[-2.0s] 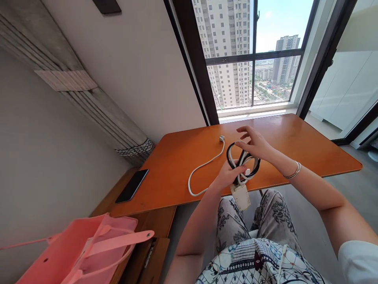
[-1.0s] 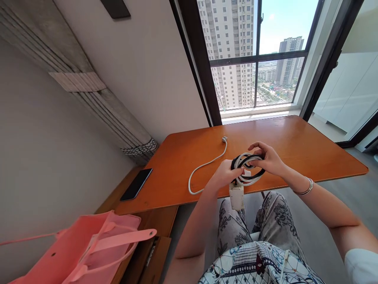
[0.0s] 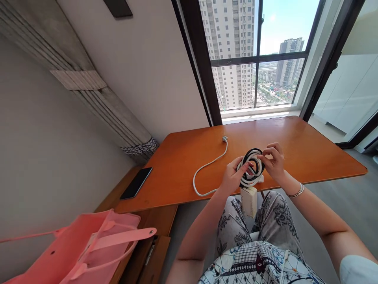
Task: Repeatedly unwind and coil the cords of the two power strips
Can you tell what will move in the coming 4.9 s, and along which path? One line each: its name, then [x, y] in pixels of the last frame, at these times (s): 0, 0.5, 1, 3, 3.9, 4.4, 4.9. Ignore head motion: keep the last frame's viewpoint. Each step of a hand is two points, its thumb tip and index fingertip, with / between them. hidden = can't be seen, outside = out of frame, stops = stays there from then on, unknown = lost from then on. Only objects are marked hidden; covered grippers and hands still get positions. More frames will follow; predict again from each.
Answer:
cream power strip with black cord: [249, 201] [252, 195] [254, 197] [232, 190] [223, 169] [229, 169] [232, 167]
white and blue power strip with white cord: [259, 178] [257, 178] [253, 175] [235, 168] [227, 155] [225, 157] [237, 152]
left hand: [250, 162]/[251, 164] [257, 172]/[256, 148] [262, 180]/[258, 153] [226, 169]/[227, 158] [214, 154]/[212, 148] [220, 157]/[215, 146] [229, 175]/[223, 158]
right hand: [259, 155]/[260, 156] [254, 155]/[256, 167] [250, 156]/[252, 169] [226, 155]/[226, 153] [217, 180]/[219, 174] [219, 177]/[226, 152] [223, 161]/[234, 149]

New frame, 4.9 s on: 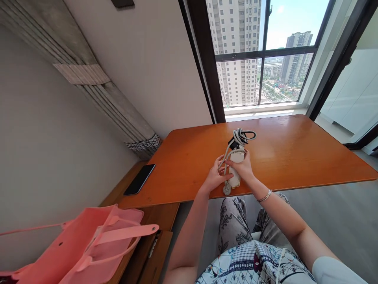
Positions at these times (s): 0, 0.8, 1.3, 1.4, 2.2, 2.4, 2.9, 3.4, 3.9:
cream power strip with black cord: [236, 167] [204, 157] [180, 159] [179, 159] [176, 157] [175, 156] [175, 155] [172, 161] [172, 161]
white and blue power strip with white cord: [241, 151] hidden hidden hidden [185, 156] [184, 157] [185, 155] [184, 158] [184, 158]
left hand: [232, 175]/[226, 157] [207, 161]/[203, 158] [184, 161]/[178, 159] [182, 160]/[172, 157] [182, 156]/[170, 158] [182, 155]/[172, 156] [180, 154]/[174, 152] [218, 159]/[213, 151] [234, 170]/[233, 163]
right hand: [226, 161]/[238, 148] [234, 169]/[236, 159] [237, 177]/[235, 173] [236, 177]/[235, 173] [236, 178]/[234, 176] stops

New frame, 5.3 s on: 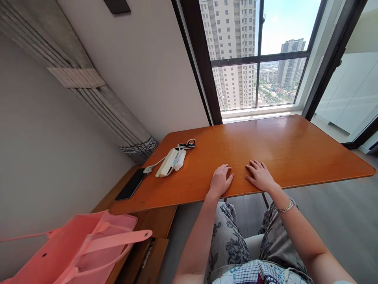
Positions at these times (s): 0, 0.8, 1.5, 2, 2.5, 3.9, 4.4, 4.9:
black smartphone: [131, 184] [131, 184] [131, 184] [135, 178] [135, 180] [138, 170] hidden hidden
left hand: [232, 174]/[232, 169] [229, 174]/[229, 169] [153, 171]/[145, 170] [146, 177]/[131, 179] [146, 179]/[129, 181] [149, 172]/[126, 173] unknown

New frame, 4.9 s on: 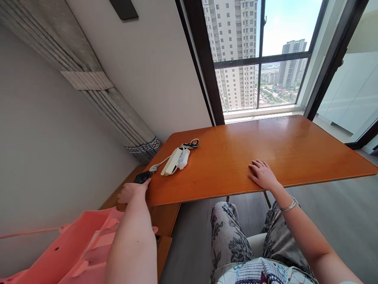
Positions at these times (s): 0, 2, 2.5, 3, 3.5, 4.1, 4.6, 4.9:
cream power strip with black cord: [172, 162] hidden [188, 158] [219, 165] [228, 162] [222, 161] stops
white and blue power strip with white cord: [184, 159] hidden [193, 158] [231, 162] [239, 160] [225, 168] [229, 168] [228, 169]
right hand: [248, 174]/[248, 166] [248, 174]/[248, 166] [248, 174]/[249, 166] [253, 164]/[255, 153] [261, 158]/[254, 159] [260, 161]/[260, 158] [257, 163]/[261, 160] [255, 165]/[260, 161]

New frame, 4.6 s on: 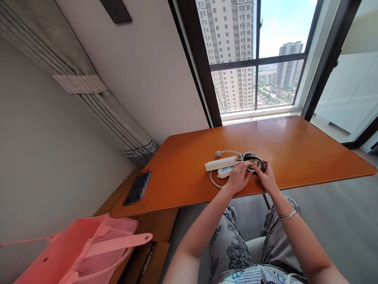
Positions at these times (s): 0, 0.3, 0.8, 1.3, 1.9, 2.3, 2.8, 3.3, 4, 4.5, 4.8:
cream power strip with black cord: [221, 163] [221, 164] [221, 163] [222, 163] [222, 162] [222, 161] [222, 162] [221, 163] [218, 161] [201, 153] [202, 153]
white and blue power strip with white cord: [226, 171] [225, 172] [225, 172] [226, 172] [226, 171] [225, 171] [225, 172] [223, 174] [218, 174] [204, 163] [212, 161]
left hand: [251, 171]/[253, 166] [251, 174]/[251, 173] [253, 175]/[252, 172] [253, 174]/[251, 175] [252, 174]/[254, 172] [254, 177]/[257, 169] [251, 176]/[254, 173] [249, 172]/[247, 160] [237, 166]/[242, 161] [218, 159]/[221, 153] [210, 157]/[213, 149]
right hand: [254, 166]/[258, 162] [253, 167]/[257, 163] [255, 170]/[257, 164] [256, 174]/[257, 162] [254, 171]/[257, 161] [259, 171]/[258, 162] [261, 164]/[261, 157] [266, 150]/[261, 146] [302, 144]/[303, 148] [295, 154]/[286, 153] [290, 160]/[281, 152]

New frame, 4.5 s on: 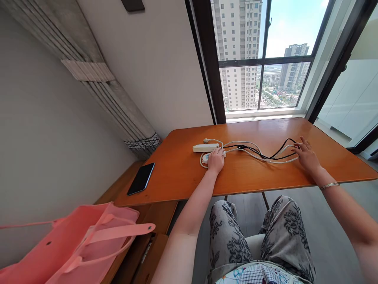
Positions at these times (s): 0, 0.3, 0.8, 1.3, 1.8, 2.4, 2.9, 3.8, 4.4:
cream power strip with black cord: [206, 148] [206, 148] [206, 148] [206, 148] [225, 147] [249, 155] [245, 170] [241, 179] [233, 178]
white and blue power strip with white cord: [210, 157] [217, 156] [215, 157] [214, 156] [215, 157] [219, 163] stops
left hand: [221, 156]/[225, 150] [215, 152]/[217, 144] [188, 153]/[185, 147] [184, 160]/[181, 154] [185, 160]/[185, 155] [253, 145]/[260, 146] [241, 129]/[243, 135] [259, 154]/[258, 155] [248, 149]/[247, 154]
right hand: [298, 155]/[290, 153] [293, 160]/[284, 152] [275, 152]/[271, 148] [247, 149]/[246, 146] [256, 132]/[254, 134] [276, 126]/[274, 131] [263, 148]/[259, 141] [251, 174]/[253, 173] [269, 162]/[268, 162]

